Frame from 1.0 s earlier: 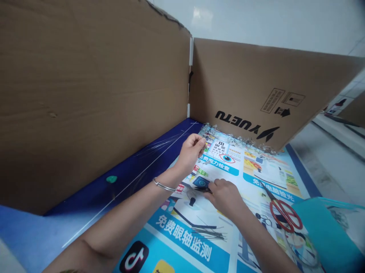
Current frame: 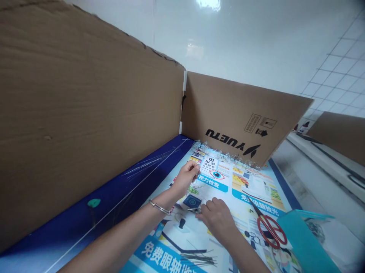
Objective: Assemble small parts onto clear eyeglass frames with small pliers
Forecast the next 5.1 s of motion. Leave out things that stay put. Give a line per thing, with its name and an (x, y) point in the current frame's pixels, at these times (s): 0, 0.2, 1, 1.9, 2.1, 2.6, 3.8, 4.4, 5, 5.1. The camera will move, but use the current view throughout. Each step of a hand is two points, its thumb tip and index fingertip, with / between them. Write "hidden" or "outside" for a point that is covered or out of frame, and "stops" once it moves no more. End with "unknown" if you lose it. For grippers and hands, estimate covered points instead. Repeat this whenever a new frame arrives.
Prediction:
small dark pliers with yellow grips: (197, 211) (208, 210) (194, 212) (187, 213) (185, 213) (186, 214) (221, 191) (222, 199) (222, 195) (220, 195)
clear frame piece with thin wire: (197, 177) (196, 180) (189, 172) (190, 173) (190, 173) (191, 174) (205, 201) (210, 203) (208, 197) (209, 198)
left hand: (200, 167)/(198, 171) (200, 168)/(198, 171) (193, 160)/(192, 164) (194, 161)/(193, 165) (194, 161)/(193, 164) (195, 163)/(194, 167) (214, 186)/(212, 192) (215, 194)/(211, 199) (212, 186)/(212, 187) (212, 187)/(212, 188)
right hand: (198, 216)/(204, 213) (209, 213)/(215, 213) (193, 216)/(200, 214) (186, 218)/(192, 212) (185, 219)/(191, 213) (186, 220)/(192, 216) (222, 195)/(226, 194) (223, 201)/(227, 209) (222, 199)/(221, 202) (221, 198)/(221, 201)

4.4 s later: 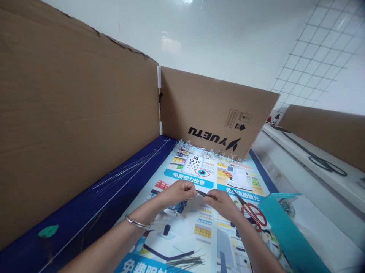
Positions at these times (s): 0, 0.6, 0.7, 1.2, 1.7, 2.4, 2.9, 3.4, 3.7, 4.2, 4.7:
clear frame piece with thin wire: (192, 203) (191, 197) (192, 198) (193, 200) (195, 200) (195, 200) (195, 201) (194, 200) (195, 201) (198, 199) (201, 202)
left hand: (197, 193)/(193, 198) (194, 185)/(195, 186) (194, 185)/(195, 187) (195, 185)/(196, 186) (198, 186)/(198, 187) (198, 189)/(197, 191) (198, 188)/(197, 191) (195, 186)/(196, 188) (195, 186)/(195, 189) (197, 187)/(198, 189) (200, 192)/(200, 195)
right hand: (206, 198)/(210, 204) (205, 195)/(205, 199) (205, 195)/(205, 198) (203, 198)/(204, 200) (204, 196)/(206, 199) (205, 195)/(207, 200) (204, 198)/(204, 201) (205, 198)/(205, 199) (206, 199)/(205, 198) (208, 198)/(207, 196) (208, 198)/(206, 191)

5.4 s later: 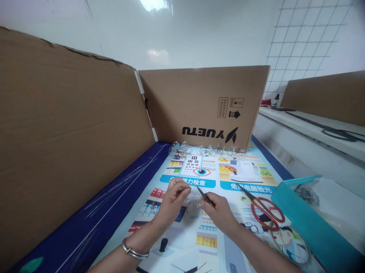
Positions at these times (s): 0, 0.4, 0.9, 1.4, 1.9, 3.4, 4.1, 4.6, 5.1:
left hand: (188, 189)/(190, 191) (189, 188)/(191, 193) (189, 189)/(190, 193) (193, 193)/(193, 198) stops

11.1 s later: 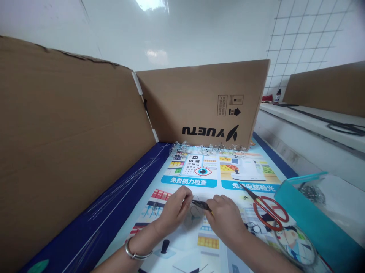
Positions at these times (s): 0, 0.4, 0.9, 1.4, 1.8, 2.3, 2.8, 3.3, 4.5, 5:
small dark pliers with yellow grips: (205, 206) (207, 205) (208, 206) (207, 205) (207, 205) (207, 206) (208, 208) (211, 205) (219, 203) (210, 208)
left hand: (190, 197)/(192, 201) (189, 196)/(191, 201) (188, 197)/(191, 201) (191, 200)/(193, 204) (192, 200)/(194, 205) (192, 202)/(195, 206) (194, 204)/(196, 210) (191, 199)/(194, 204) (193, 204)/(194, 208) (193, 204)/(194, 208)

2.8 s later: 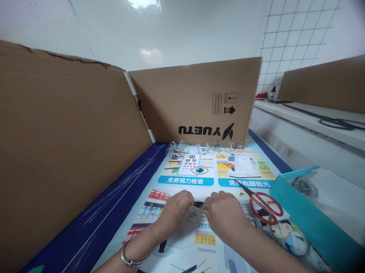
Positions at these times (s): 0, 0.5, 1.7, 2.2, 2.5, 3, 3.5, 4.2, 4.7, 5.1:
small dark pliers with yellow grips: (203, 206) (206, 203) (214, 201) (206, 205) (205, 207) (205, 207) (205, 207) (203, 202) (206, 198) (205, 197)
left hand: (189, 203)/(192, 209) (187, 198)/(189, 203) (188, 202)/(189, 207) (188, 203)/(190, 207) (189, 204)/(191, 208) (189, 205)/(191, 210) (189, 205)/(191, 211) (185, 195)/(186, 201) stops
right hand: (208, 209)/(210, 211) (209, 206)/(214, 207) (215, 203)/(221, 206) (208, 210)/(212, 209) (208, 210)/(212, 211) (210, 211)/(212, 212) (210, 213)/(212, 214) (207, 205)/(210, 205) (203, 203)/(201, 201) (200, 203)/(202, 205)

